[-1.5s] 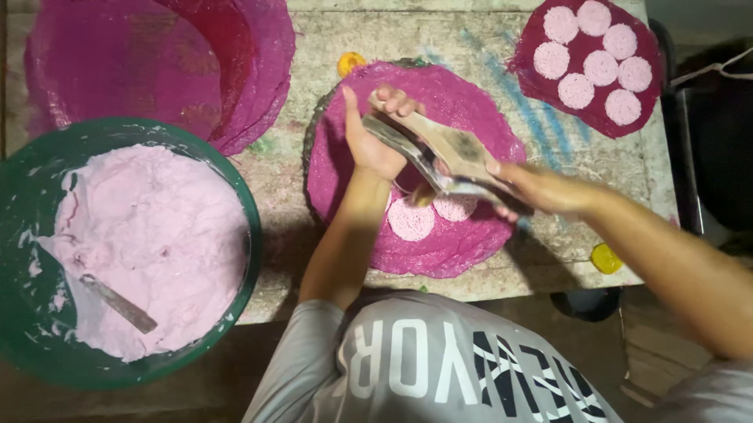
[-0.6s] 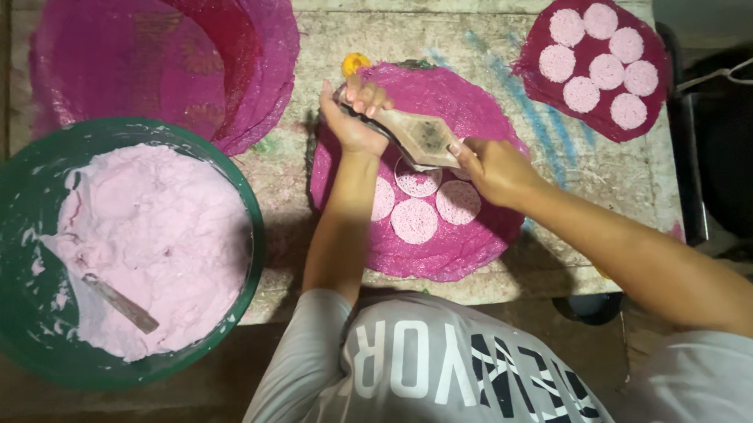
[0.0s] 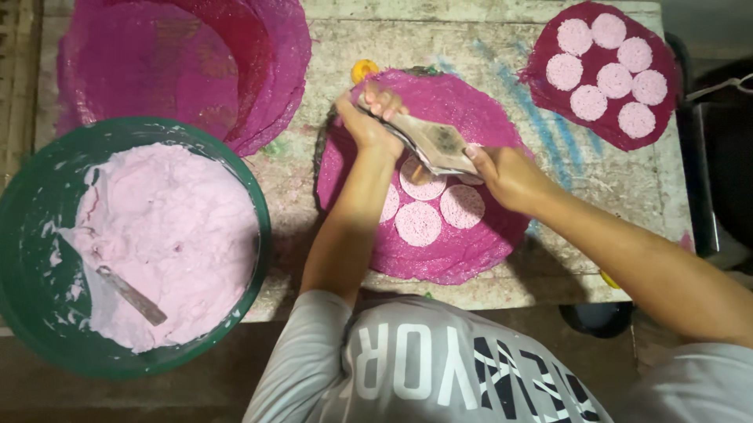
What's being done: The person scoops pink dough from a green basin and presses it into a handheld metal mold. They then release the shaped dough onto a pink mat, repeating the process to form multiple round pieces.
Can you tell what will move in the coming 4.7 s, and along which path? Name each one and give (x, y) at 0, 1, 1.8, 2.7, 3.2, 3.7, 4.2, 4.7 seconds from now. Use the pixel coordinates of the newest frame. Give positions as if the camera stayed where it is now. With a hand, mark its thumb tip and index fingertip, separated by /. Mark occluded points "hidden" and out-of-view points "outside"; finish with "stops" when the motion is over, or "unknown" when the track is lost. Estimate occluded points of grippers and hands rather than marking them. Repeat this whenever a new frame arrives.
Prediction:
handheld dough press with brass nozzle: (433, 146) (515, 138) (579, 145) (482, 365) outside (17, 272) outside outside
white plastic ring: (422, 179) (422, 179) (440, 152) (363, 141) stops
metal spatula: (129, 294) (129, 294) (129, 294) (129, 294) (129, 294) (106, 265) (79, 232) (144, 188)
left hand: (351, 86)/(369, 101) (431, 203)/(394, 145) (427, 137)/(417, 123) (500, 348)/(505, 332) outside/(247, 400) (59, 312)/(83, 297) outside outside
right hand: (471, 146)/(473, 167) (543, 171)/(510, 188) (597, 189)/(551, 193) (569, 376)/(577, 329) outside/(407, 390) (63, 249)/outside (95, 236)/(90, 213) (145, 199)/(145, 188)

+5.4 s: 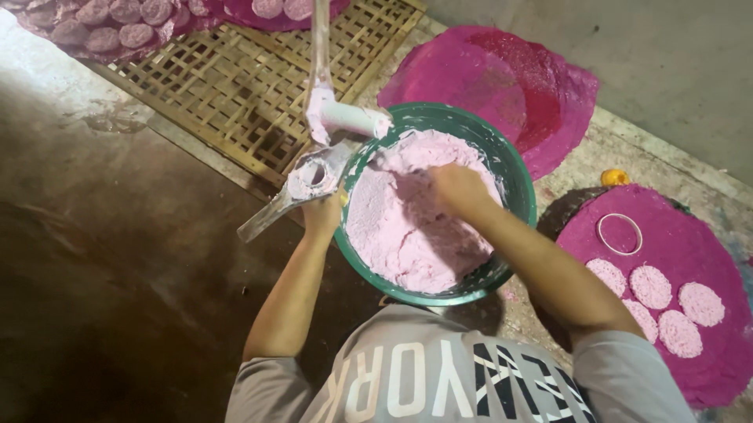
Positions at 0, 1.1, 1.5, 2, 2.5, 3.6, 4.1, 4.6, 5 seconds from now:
handheld dough press with brass nozzle: (320, 155) (395, 154) (385, 154) (417, 191) (414, 193) (380, 140) (500, 230) (687, 369) (736, 380)
metal spatula: (419, 174) (430, 205) (433, 195) (441, 200) (432, 207) (410, 217) (402, 227) (394, 236) (394, 236)
left hand: (338, 175)/(329, 165) (407, 163)/(391, 132) (397, 173)/(392, 138) (426, 200)/(424, 171) (415, 217)/(425, 175) (395, 161)/(343, 116) (460, 269)/(489, 264) (668, 370)/(657, 341) (699, 399)/(701, 375)
right hand: (436, 188)/(431, 183) (448, 238)/(444, 208) (449, 221)/(445, 197) (462, 217)/(453, 203) (473, 230)/(471, 217) (441, 245)/(429, 224) (609, 217)/(557, 147) outside outside

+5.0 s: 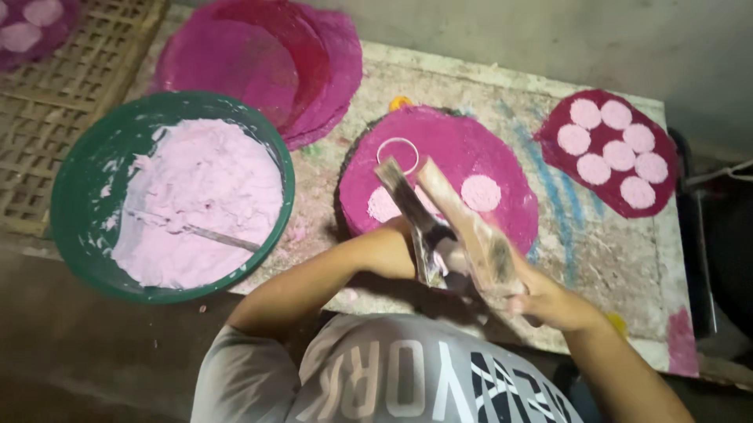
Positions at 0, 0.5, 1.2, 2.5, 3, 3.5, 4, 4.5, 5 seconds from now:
handheld dough press with brass nozzle: (456, 247) (534, 215) (516, 218) (392, 170) (380, 171) (391, 165) (414, 156) (507, 188) (497, 187)
white plastic ring: (398, 156) (398, 156) (397, 204) (384, 205) (384, 205) (384, 205) (384, 205) (389, 180) (391, 164)
left hand: (439, 275)/(446, 254) (363, 169)/(362, 156) (383, 228)/(392, 220) (331, 128)/(344, 131) (321, 120)/(331, 124) (333, 115)/(343, 119) (375, 171)/(376, 148) (387, 204)/(381, 141) (393, 167)/(385, 126)
right hand: (509, 304)/(479, 231) (523, 289)/(510, 238) (493, 284)/(483, 243) (417, 178)/(438, 218) (405, 184)/(414, 211) (416, 176)/(429, 214) (441, 191)/(432, 204) (526, 231)/(499, 211) (516, 226)/(488, 216)

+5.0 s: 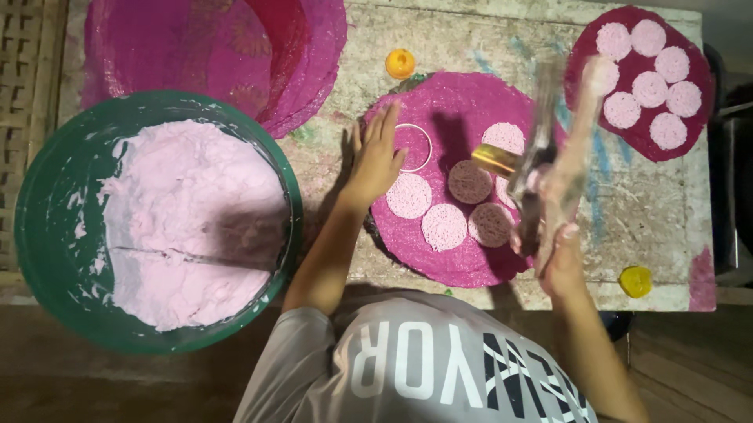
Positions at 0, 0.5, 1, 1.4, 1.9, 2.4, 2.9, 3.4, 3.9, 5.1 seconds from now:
handheld dough press with brass nozzle: (544, 174) (417, 125) (408, 125) (400, 122) (498, 97) (592, 160) (623, 169) (625, 160) (379, 382) outside
metal spatula: (200, 258) (200, 258) (200, 258) (200, 258) (200, 258) (200, 258) (200, 258) (200, 258) (200, 258) (140, 261)
left hand: (409, 149)/(395, 102) (328, 62)/(346, 75) (330, 78)/(341, 92) (323, 61)/(331, 76) (396, 98)/(407, 84) (410, 154)/(425, 138) (414, 145)/(427, 130) (422, 142)/(430, 108) (436, 406)/(455, 395) outside
right hand: (575, 228)/(529, 202) (458, 130)/(466, 160) (443, 130)/(459, 145) (432, 131)/(443, 142) (544, 118)/(542, 153) (620, 215)/(569, 203) (641, 224)/(590, 204) (641, 224)/(588, 208) (460, 408)/(471, 321) (117, 299)/(125, 274)

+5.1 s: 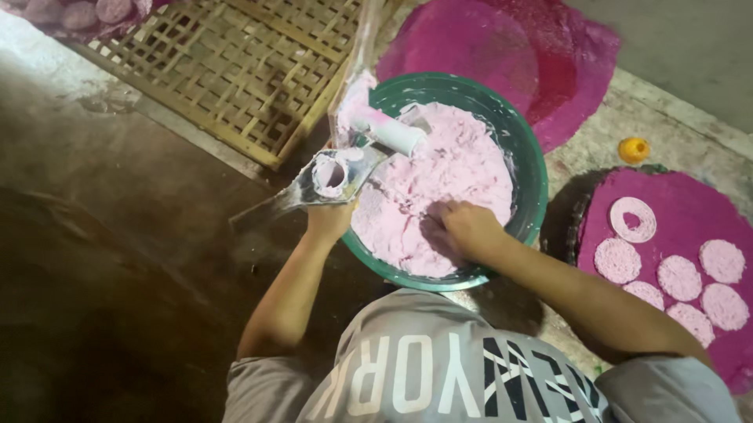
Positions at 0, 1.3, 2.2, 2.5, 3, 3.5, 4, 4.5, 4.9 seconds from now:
handheld dough press with brass nozzle: (339, 155) (341, 145) (426, 173) (394, 171) (352, 151) (380, 134) (375, 123) (360, 117) (441, 166)
metal spatula: (421, 214) (453, 182) (450, 180) (455, 194) (461, 141) (456, 152) (503, 104) (446, 139) (450, 166)
left hand: (360, 183)/(351, 158) (363, 159)/(331, 126) (438, 201)/(431, 152) (413, 185)/(398, 133) (380, 157)/(354, 110) (401, 146)/(382, 93) (367, 163)/(368, 138) (358, 159)/(369, 129) (424, 220)/(447, 202)
right hand: (426, 230)/(433, 217) (501, 201)/(484, 188) (488, 208)/(484, 192) (547, 229)/(531, 207) (542, 196)/(527, 165) (477, 202)/(474, 175) (533, 143)/(526, 118) (471, 157)/(464, 133) (511, 195)/(519, 132)

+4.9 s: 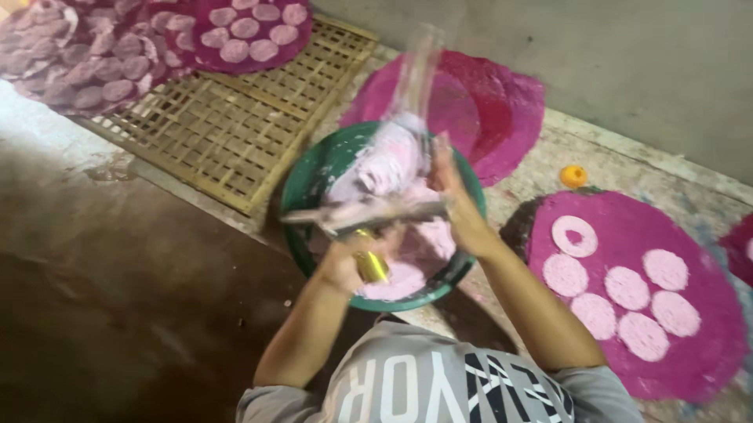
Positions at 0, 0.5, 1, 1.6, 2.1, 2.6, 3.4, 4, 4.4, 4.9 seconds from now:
handheld dough press with brass nozzle: (379, 194) (593, 345) (739, 303) (657, 223) (658, 213) (677, 232) outside outside outside outside
white plastic ring: (574, 236) (574, 236) (574, 236) (574, 236) (574, 236) (574, 236) (607, 243) (600, 237) (600, 237) (587, 298)
metal spatula: (400, 198) (409, 227) stops
round pink mesh mat on turntable: (633, 291) (633, 291) (633, 291) (633, 291) (633, 291) (633, 291) (633, 291) (619, 296) (665, 299) (658, 291)
left hand: (372, 245)/(393, 227) (562, 367)/(581, 341) (699, 330)/(734, 260) (602, 157)/(621, 154) (603, 140)/(625, 142) (570, 249)/(580, 219) (628, 267)/(623, 209) (546, 221)/(546, 213) (574, 307)/(564, 254) (606, 315)/(605, 253)
right hand: (436, 211)/(435, 159) (655, 388)/(678, 360) outside/(715, 337) (706, 256)/(673, 287) (704, 245)/(668, 267) (720, 263)/(668, 266) outside outside outside outside

